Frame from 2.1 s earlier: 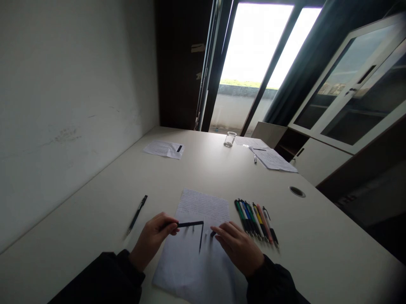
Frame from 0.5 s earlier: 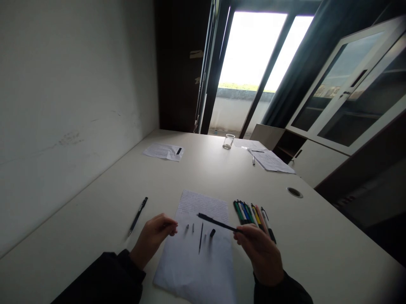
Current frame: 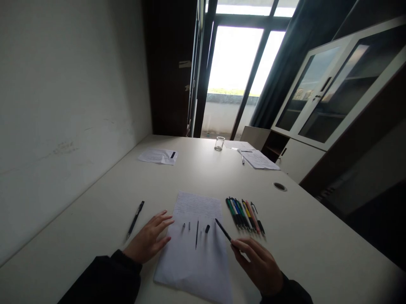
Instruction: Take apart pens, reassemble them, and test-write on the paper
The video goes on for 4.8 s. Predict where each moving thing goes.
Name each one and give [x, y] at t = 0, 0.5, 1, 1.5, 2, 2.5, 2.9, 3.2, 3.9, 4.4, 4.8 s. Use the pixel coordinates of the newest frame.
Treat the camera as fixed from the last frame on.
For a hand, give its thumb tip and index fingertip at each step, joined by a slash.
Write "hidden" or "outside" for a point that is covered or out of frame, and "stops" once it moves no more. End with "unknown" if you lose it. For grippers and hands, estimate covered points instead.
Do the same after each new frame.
black pen barrel: [225, 232] [217, 238] [217, 241] [217, 241] [217, 241] [217, 241] [217, 241] [217, 241] [218, 241] [226, 238] [226, 228]
left hand: [167, 236]/[176, 222] [165, 244]/[174, 228] [166, 249]/[172, 232] [166, 252]/[171, 233] [164, 266]/[170, 246] [163, 270]/[170, 249] [163, 271]/[170, 250] stops
right hand: [236, 248]/[230, 243] [226, 264]/[219, 263] [225, 268]/[219, 255] [225, 272]/[222, 249] [226, 275]/[222, 249] [226, 275]/[222, 251] [227, 276]/[221, 255] [227, 274]/[219, 255] [234, 262]/[227, 261] [238, 254]/[232, 251] [237, 246]/[235, 248]

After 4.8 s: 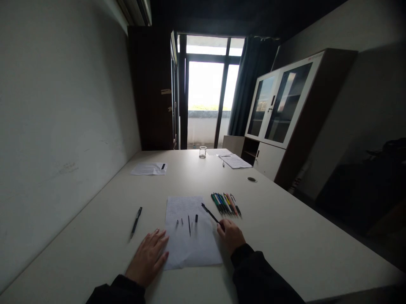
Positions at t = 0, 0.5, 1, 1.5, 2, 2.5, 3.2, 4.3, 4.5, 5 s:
black pen barrel: [211, 215] [193, 222] [183, 232] [181, 226] [180, 228] [179, 226] [181, 226] [182, 228] stops
short black pen grip sleeve: [197, 218] [197, 218] [197, 218] [197, 218] [197, 218] [198, 220] [195, 224] [191, 227] hidden hidden
left hand: [166, 252]/[170, 238] [169, 241]/[169, 228] [178, 238]/[181, 230] [174, 230]/[178, 226] [173, 230]/[178, 228] [173, 230]/[177, 227] [173, 229]/[177, 226] [175, 231]/[179, 229] stops
right hand: [219, 223]/[219, 226] [207, 225]/[203, 223] [197, 230]/[193, 229] [203, 218]/[198, 211] [201, 219]/[196, 215] [203, 220]/[201, 218] [201, 225]/[199, 222] [196, 225]/[193, 224] [198, 220]/[194, 220] [195, 225]/[189, 221]

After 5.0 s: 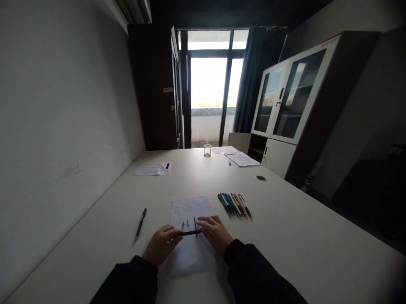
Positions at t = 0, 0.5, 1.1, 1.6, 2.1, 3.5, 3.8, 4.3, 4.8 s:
right hand: [202, 228]/[196, 224] [202, 228]/[196, 224] [208, 224]/[207, 225] [204, 226]/[204, 225] [203, 228]/[201, 228] stops

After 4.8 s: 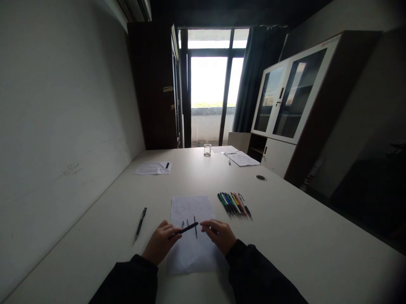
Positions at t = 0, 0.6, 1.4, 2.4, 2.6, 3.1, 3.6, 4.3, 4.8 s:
thin ink refill: [195, 227] [197, 225] [200, 236] [205, 223] [212, 219] [210, 216] stops
right hand: [205, 226]/[201, 226] [204, 232]/[196, 232] [202, 232]/[202, 234] [207, 224]/[202, 224] [212, 219]/[210, 218] [219, 212]/[218, 213] stops

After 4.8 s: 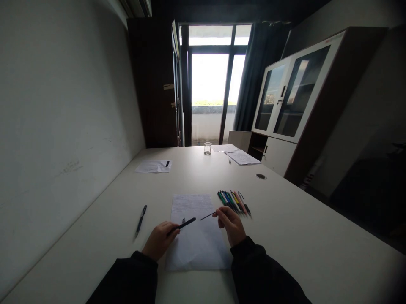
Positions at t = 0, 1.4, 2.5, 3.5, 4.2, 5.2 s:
black pen barrel: [185, 224] [187, 229] [187, 230] [188, 232] [174, 215] [174, 215]
thin ink refill: [209, 215] [203, 224] [201, 228] hidden hidden hidden
left hand: [178, 230]/[182, 229] [180, 233]/[183, 230] [180, 233]/[184, 231] [180, 235]/[184, 233] [168, 221]/[171, 221] [166, 221]/[170, 222]
right hand: [219, 211]/[218, 212] [204, 225]/[204, 225] [203, 227]/[204, 235] [202, 230]/[203, 239] [193, 222]/[191, 225] [189, 220]/[190, 222]

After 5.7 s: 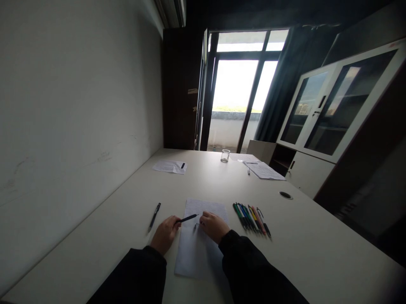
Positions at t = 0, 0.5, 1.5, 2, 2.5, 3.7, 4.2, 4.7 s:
right hand: [201, 223]/[201, 225] [207, 217]/[205, 218] [205, 218]/[204, 219] [204, 219]/[204, 222] [204, 219]/[202, 222] [202, 221]/[199, 220] stops

